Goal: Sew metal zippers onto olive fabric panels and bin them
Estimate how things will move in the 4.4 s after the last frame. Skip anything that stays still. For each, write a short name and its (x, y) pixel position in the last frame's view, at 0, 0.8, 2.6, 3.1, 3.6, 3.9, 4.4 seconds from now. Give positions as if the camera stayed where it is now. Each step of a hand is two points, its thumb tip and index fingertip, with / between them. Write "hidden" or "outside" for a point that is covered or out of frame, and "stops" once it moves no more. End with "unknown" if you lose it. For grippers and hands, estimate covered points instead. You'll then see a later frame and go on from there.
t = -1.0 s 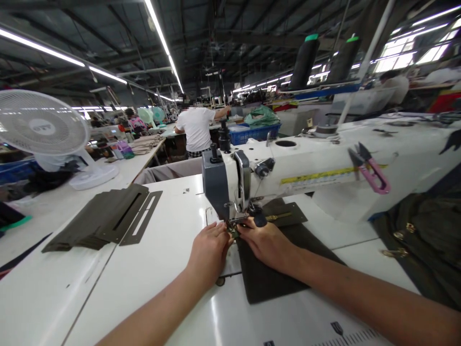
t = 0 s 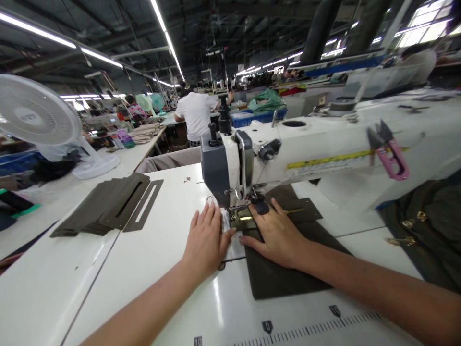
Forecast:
olive fabric panel with metal zipper: (282, 235) outside hidden hidden hidden hidden hidden
slotted olive strip: (145, 204) (145, 204) (175, 241) (181, 256) stops
left hand: (230, 230)/(224, 213) outside/(235, 327) (196, 320)/(194, 288) unknown
right hand: (240, 239)/(248, 208) (369, 313)/(390, 330) outside outside outside outside (265, 261)/(261, 266)

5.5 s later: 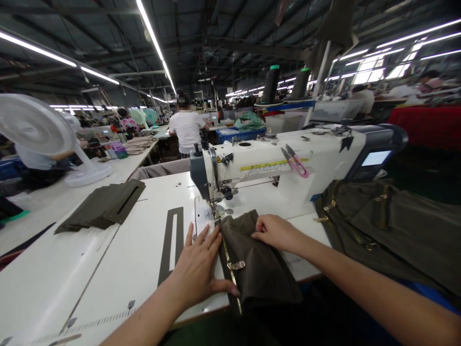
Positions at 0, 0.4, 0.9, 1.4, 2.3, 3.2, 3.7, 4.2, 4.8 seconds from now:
olive fabric panel with metal zipper: (258, 261) (256, 253) (259, 250) (253, 251) stops
slotted olive strip: (173, 243) (173, 243) (173, 243) (173, 243) (173, 243) (197, 281) (195, 270) (226, 264) (212, 261)
left hand: (239, 290)/(224, 236) (238, 282)/(223, 230) (240, 285)/(224, 229) (239, 282)/(222, 229) (230, 292)/(219, 229) (177, 315)/(192, 263) (178, 245)/(187, 239) (209, 238)/(219, 234) (207, 238)/(219, 225)
right hand: (255, 236)/(261, 234) (259, 217)/(260, 219) (253, 204)/(260, 209) (235, 234)/(233, 219) (230, 269)/(223, 228) (230, 282)/(221, 228) (233, 270)/(223, 231) (236, 273)/(222, 232) (225, 247)/(218, 221)

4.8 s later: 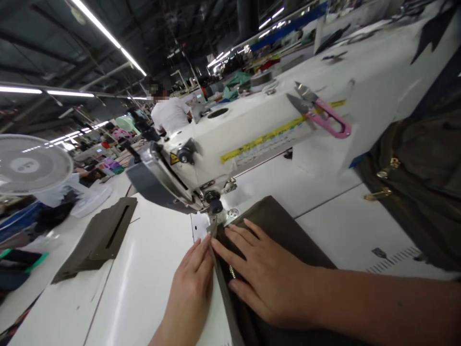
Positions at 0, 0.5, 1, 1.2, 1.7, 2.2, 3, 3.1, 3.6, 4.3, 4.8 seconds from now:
olive fabric panel with metal zipper: (272, 269) (272, 269) (272, 269) (272, 269) (272, 269) (273, 269) (263, 245) (263, 243) (263, 248) (263, 240) (258, 233)
slotted olive strip: (225, 284) (219, 276) (218, 280) (216, 277) (234, 292) (238, 280) (234, 258) (234, 256) (235, 261) (237, 256) (227, 249)
left hand: (207, 266)/(220, 243) (214, 264)/(222, 243) (215, 265)/(221, 242) (214, 265)/(220, 242) (211, 270)/(223, 249) (215, 274)/(226, 251) (216, 248)/(222, 232) (216, 247)/(222, 232) (214, 246)/(223, 232) (216, 238)/(222, 229) (214, 259)/(223, 243)
right hand: (231, 287)/(215, 243) (231, 281)/(218, 238) (231, 281)/(217, 238) (232, 281)/(218, 238) (238, 297)/(222, 241) (249, 287)/(215, 256) (236, 261)/(213, 233) (236, 261)/(213, 232) (237, 263)/(215, 232) (227, 254)/(212, 226) (238, 304)/(232, 300)

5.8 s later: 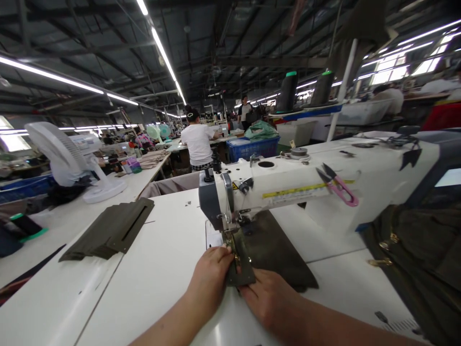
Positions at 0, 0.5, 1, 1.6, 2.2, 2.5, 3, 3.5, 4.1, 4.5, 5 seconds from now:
olive fabric panel with metal zipper: (267, 250) (263, 244) (256, 246) (259, 245) (261, 242) (264, 246) (264, 245) (263, 244) (256, 248) (261, 244) (263, 243)
slotted olive strip: (238, 256) (237, 248) (231, 246) (235, 245) (236, 241) (236, 251) (237, 250) stops
left hand: (229, 267)/(239, 258) (227, 257)/(234, 255) (216, 268)/(223, 265) (236, 276)/(238, 284) (237, 277)/(240, 280) (235, 282)/(228, 282) (232, 277)/(239, 272) (232, 271)/(239, 269) (233, 272)/(238, 272) (233, 271)/(239, 269) (235, 272)/(242, 266)
right hand: (243, 290)/(240, 295) (240, 272)/(238, 282) (241, 243)/(238, 246) (242, 240)/(237, 246) unknown

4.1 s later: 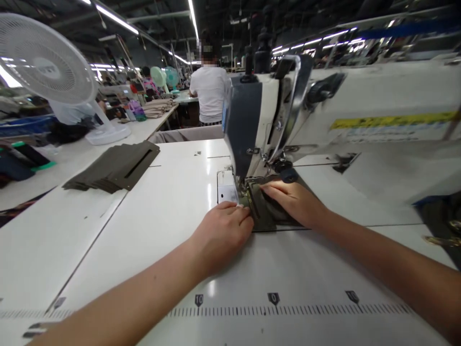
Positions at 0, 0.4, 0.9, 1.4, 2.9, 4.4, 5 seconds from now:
olive fabric panel with metal zipper: (277, 202) (284, 198) (286, 199) (285, 198) (285, 200) (288, 197) (281, 190)
slotted olive strip: (256, 204) (254, 203) (255, 201) (255, 202) (253, 205) (254, 202) (250, 193)
left hand: (247, 222)/(250, 224) (248, 222)/(253, 221) (250, 223)/(258, 218) (249, 222)/(259, 218) (249, 221)/(254, 219) (250, 222)/(253, 222) (247, 204)/(251, 207)
right hand: (262, 189)/(260, 198) (260, 193)/(264, 195) (262, 194)/(252, 192) (262, 195)/(252, 193) (254, 193)/(253, 198) (267, 225)/(254, 214) (261, 206)/(249, 200)

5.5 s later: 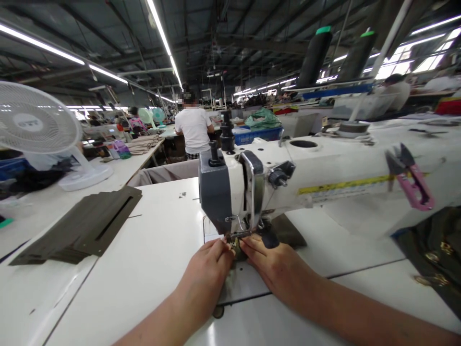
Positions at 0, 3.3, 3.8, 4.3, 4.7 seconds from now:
olive fabric panel with metal zipper: (265, 235) (299, 290) (288, 283) (287, 284) (294, 282)
slotted olive strip: (236, 245) (280, 247) (283, 245) (281, 246) (284, 239)
left hand: (232, 258)/(238, 259) (247, 290)/(258, 284) (224, 255)/(231, 256) (232, 264)/(237, 261) (232, 264)/(238, 264)

